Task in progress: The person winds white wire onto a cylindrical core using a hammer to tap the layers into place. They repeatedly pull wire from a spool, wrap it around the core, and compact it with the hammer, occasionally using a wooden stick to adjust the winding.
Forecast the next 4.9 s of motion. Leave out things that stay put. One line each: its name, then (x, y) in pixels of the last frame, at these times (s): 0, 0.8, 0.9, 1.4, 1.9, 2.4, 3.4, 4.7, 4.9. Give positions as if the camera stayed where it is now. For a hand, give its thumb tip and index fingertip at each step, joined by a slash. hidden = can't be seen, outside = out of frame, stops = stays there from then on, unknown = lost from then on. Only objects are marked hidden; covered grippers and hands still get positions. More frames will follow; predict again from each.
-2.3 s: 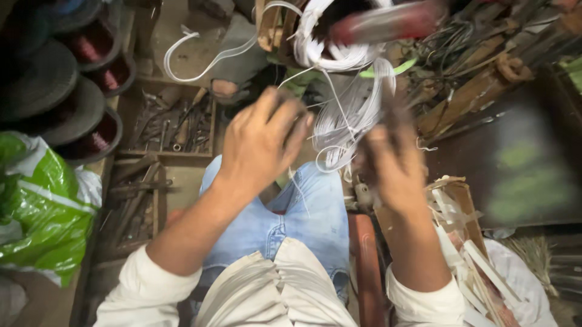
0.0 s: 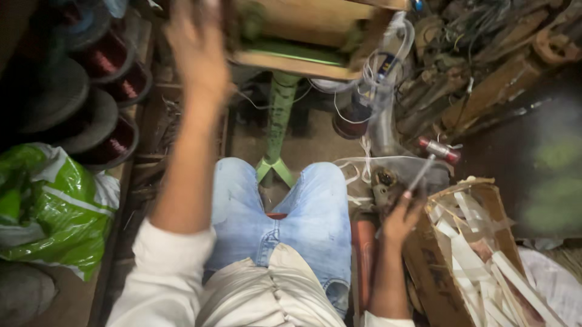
red-tipped metal mallet: (427, 168) (348, 70) (341, 85) (356, 55) (342, 73) (365, 89) (423, 130) (371, 162) (348, 177)
cylindrical motor stator with white windings: (309, 32) (295, 34) (296, 30) (297, 37) (305, 44) (308, 60) (304, 37) (326, 28) (318, 31)
left hand: outside (277, 51)/(239, 7) (272, 52)/(245, 15) (260, 52)/(241, 19) (275, 56)/(244, 27) (302, 59)/(252, 33) (299, 37)/(227, 1) (371, 13)/outside unknown
right hand: (406, 192)/(424, 179) (372, 142)/(383, 105) (369, 141)/(377, 101) (348, 125)/(377, 95) (351, 135)/(367, 103) (387, 137)/(382, 90) (397, 164)/(421, 149) (374, 181)/(380, 174) (360, 194)/(367, 188)

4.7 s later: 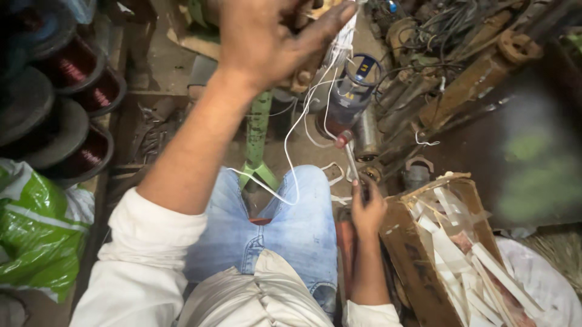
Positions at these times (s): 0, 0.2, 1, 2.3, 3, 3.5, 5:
red-tipped metal mallet: (351, 163) (329, 179) (259, 254) stops
cylindrical motor stator with white windings: (291, 32) (283, 36) (240, 63) stops
coil of white wire: hidden hidden (320, 94) (352, 220) (298, 206) (290, 199) (271, 246)
right hand: (355, 182)/(361, 174) (342, 196)/(348, 189) (369, 126)/(375, 109) (414, 221)/(407, 201) (374, 243)/(378, 228) (355, 248)/(346, 240) (361, 223)/(355, 221)

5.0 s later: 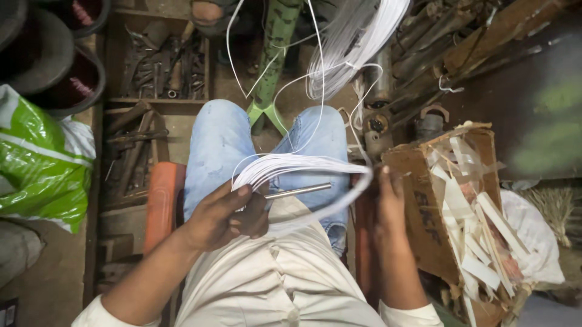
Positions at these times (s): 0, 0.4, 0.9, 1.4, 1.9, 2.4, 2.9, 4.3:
coil of white wire: (300, 186) (295, 178) (278, 165) (278, 179) (283, 176) (270, 170) (290, 153) (293, 173)
left hand: (246, 189)/(264, 199) (268, 192)/(282, 200) (240, 159)/(261, 160) (250, 204)/(282, 206) (254, 202)/(274, 197) (240, 155)/(276, 161) (264, 161)/(283, 147) (268, 153)/(289, 113)
right hand: (387, 168)/(380, 165) (294, 170)/(302, 146) (303, 211)/(307, 196) (301, 170)/(297, 133) (310, 168)/(303, 138) (296, 145)/(296, 138) (334, 126)/(335, 135) (351, 204)/(362, 185)

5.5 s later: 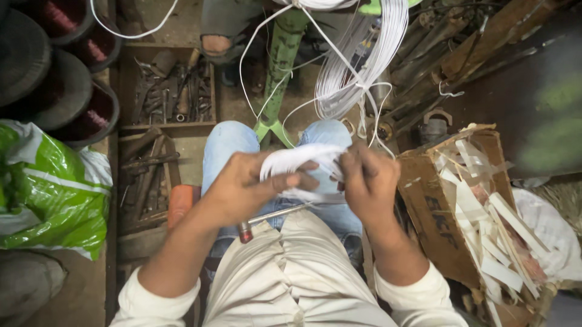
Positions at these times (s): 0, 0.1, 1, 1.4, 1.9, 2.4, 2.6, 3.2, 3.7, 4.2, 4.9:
coil of white wire: (305, 173) (309, 166) (291, 142) (299, 137) (311, 139) (295, 146) (285, 148) (281, 156) stops
left hand: (297, 182)/(310, 166) (300, 169)/(312, 154) (270, 121)/(298, 86) (277, 96)/(315, 75) (297, 124)/(336, 76) (273, 123)/(311, 91) (266, 133)/(300, 97) (260, 146)/(298, 108) (257, 147)/(297, 110) stops
right hand: (342, 148)/(339, 164) (346, 136)/(343, 153) (319, 192)/(333, 133) (319, 185)/(344, 137) (325, 183)/(357, 133) (321, 184)/(342, 138) (315, 184)/(334, 142) (310, 186)/(331, 146) (305, 186)/(327, 147) stops

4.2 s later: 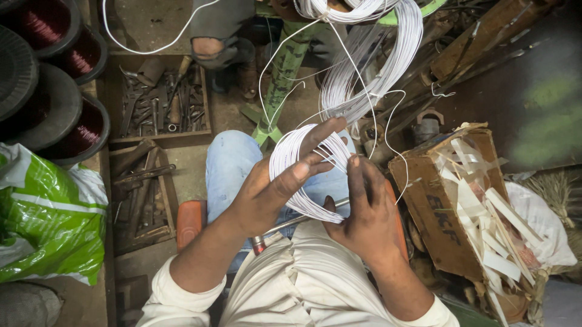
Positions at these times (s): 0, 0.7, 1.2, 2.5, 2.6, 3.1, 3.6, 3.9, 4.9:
coil of white wire: (310, 173) (311, 173) (310, 170) (309, 170) (309, 170) (309, 171) (309, 169) (311, 167) (333, 160)
left hand: (301, 166)/(330, 124) (299, 166)/(330, 126) (298, 164)/(328, 126) (299, 165)/(328, 132) (299, 165)/(328, 129) (299, 163)/(327, 132) (300, 159)/(331, 123) (304, 159)/(332, 122) (327, 140)/(353, 104)
right hand: (329, 198)/(355, 158) (326, 199)/(355, 158) (326, 198)/(354, 156) (324, 199)/(352, 156) (324, 199)/(352, 157) (324, 198)/(351, 155) (324, 197)/(353, 155) (327, 194)/(353, 153) (387, 157)/(392, 147)

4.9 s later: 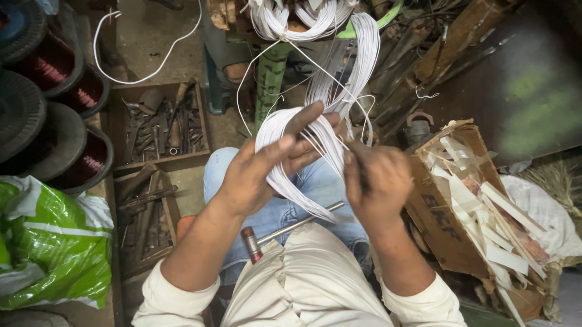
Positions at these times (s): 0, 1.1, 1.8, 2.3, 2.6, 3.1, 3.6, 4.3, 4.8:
coil of white wire: (302, 161) (331, 121) (332, 109) (335, 100) (340, 90) (348, 87) (349, 73) (335, 57) (336, 62)
left hand: (286, 142)/(315, 109) (316, 72)/(349, 17) (285, 98)/(316, 54) (287, 42)/(283, 18) (293, 43)/(287, 5) (296, 30)/(294, 10) (295, 41)/(290, 9) (288, 36)/(277, 19) (304, 52)/(292, 35)
right hand: (354, 154)/(356, 144) (370, 123)/(366, 69) (359, 93)/(359, 29) (354, 33)/outside (355, 18)/outside (365, 44)/outside (351, 24)/outside (341, 25)/outside (349, 52)/(345, 3)

